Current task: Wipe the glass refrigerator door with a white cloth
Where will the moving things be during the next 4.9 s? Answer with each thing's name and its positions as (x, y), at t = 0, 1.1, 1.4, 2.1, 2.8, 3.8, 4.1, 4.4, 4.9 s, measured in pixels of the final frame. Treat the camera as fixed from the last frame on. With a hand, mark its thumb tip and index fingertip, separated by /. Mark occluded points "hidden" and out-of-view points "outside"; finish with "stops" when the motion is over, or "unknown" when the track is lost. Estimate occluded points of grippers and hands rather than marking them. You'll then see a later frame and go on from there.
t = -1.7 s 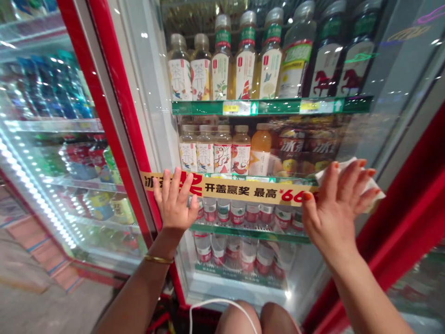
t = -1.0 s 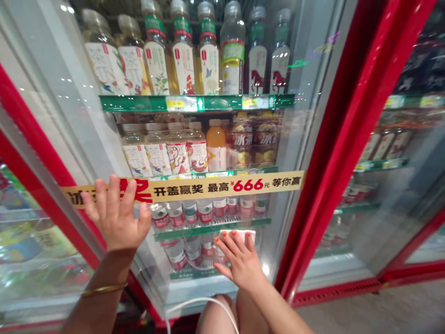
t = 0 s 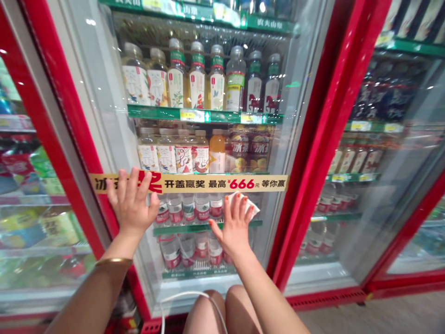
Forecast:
white cloth: (241, 207) (202, 109) (147, 123) (219, 86) (245, 194) (268, 159) (232, 190) (267, 138) (260, 162)
left hand: (157, 195)/(149, 175) (156, 194)/(136, 171) (157, 193)/(119, 175) (156, 194)/(135, 171) (162, 197)/(164, 177) (167, 202)/(177, 186) stops
right hand: (213, 218)/(225, 196) (167, 139)/(170, 98) (129, 165)/(110, 137) (177, 111)/(196, 75) (229, 219)/(216, 197) (236, 182)/(245, 156) (215, 219)/(205, 191) (234, 158)/(248, 126) (229, 179)/(240, 149)

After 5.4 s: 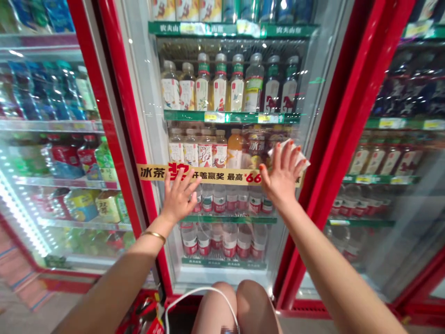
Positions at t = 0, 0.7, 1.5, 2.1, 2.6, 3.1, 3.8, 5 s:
white cloth: (289, 160) (261, 218) (239, 216) (268, 211) (281, 205) (258, 197) (189, 205) (245, 168)
left hand: (194, 192)/(201, 177) (201, 207)/(198, 190) (197, 206)/(197, 190) (191, 210)/(190, 195) (183, 211)/(183, 197) (185, 211)/(184, 198) (179, 219)/(157, 202) (187, 164)/(179, 143)
right hand: (258, 168)/(277, 145) (238, 230)/(242, 211) (221, 229)/(220, 211) (249, 218)/(262, 202) (257, 210)/(275, 196) (232, 206)/(241, 187) (180, 223)/(169, 210) (216, 178)/(230, 156)

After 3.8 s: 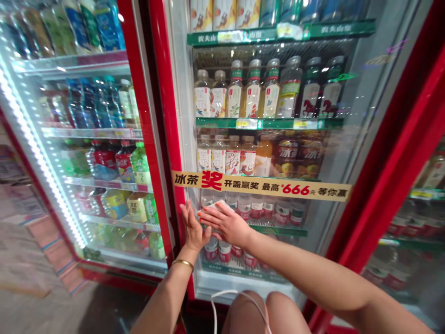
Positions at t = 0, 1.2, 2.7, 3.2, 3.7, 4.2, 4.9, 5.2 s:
white cloth: (217, 212) (282, 178) (281, 220) (281, 220) (297, 218) (318, 226) (274, 220) (324, 211)
left hand: (209, 226)/(190, 209) (220, 172)/(212, 150) (216, 173)/(213, 151) (215, 176)/(205, 146) (216, 175)/(197, 146) (214, 174)/(213, 151) (244, 199)/(258, 182) (249, 200)/(261, 185)
right hand: (209, 230)/(198, 216) (249, 187)/(266, 164) (258, 231)/(262, 209) (256, 236)/(256, 212) (264, 230)/(268, 205) (280, 225)/(298, 209) (251, 230)/(260, 210) (287, 213)/(312, 200)

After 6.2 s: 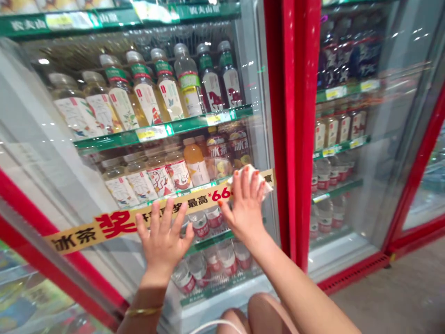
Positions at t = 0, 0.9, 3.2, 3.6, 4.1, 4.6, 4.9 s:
white cloth: (252, 183) (261, 187) hidden (81, 259) (69, 233) (98, 219) (61, 224)
right hand: (220, 204)/(234, 176) (232, 202)/(244, 177) (231, 218)/(230, 198) (230, 219)/(229, 199) (231, 217)/(231, 198) stops

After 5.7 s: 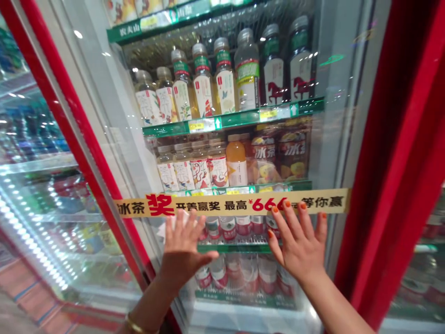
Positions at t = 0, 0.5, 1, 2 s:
white cloth: (175, 229) (150, 214) (129, 204) (144, 197)
left hand: (217, 247)/(198, 210) (196, 229)/(173, 197) (179, 214)/(144, 183) (188, 208)/(156, 178)

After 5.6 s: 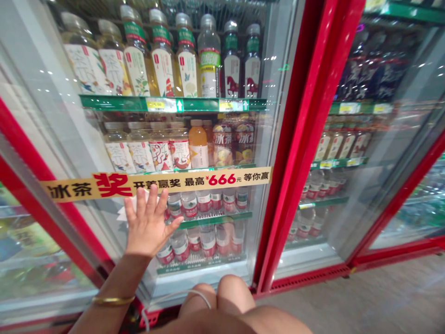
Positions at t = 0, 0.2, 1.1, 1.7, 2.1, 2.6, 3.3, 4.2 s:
white cloth: (133, 212) (109, 206) (133, 210) (94, 182) (88, 185) (60, 178) (161, 229) (164, 215)
left hand: (181, 219)/(165, 194) (152, 200)/(110, 177) (172, 212)/(154, 186) (150, 184)/(101, 158) (144, 181)/(97, 155) (116, 172)/(56, 146) (191, 237)/(180, 216) (201, 225)/(186, 199)

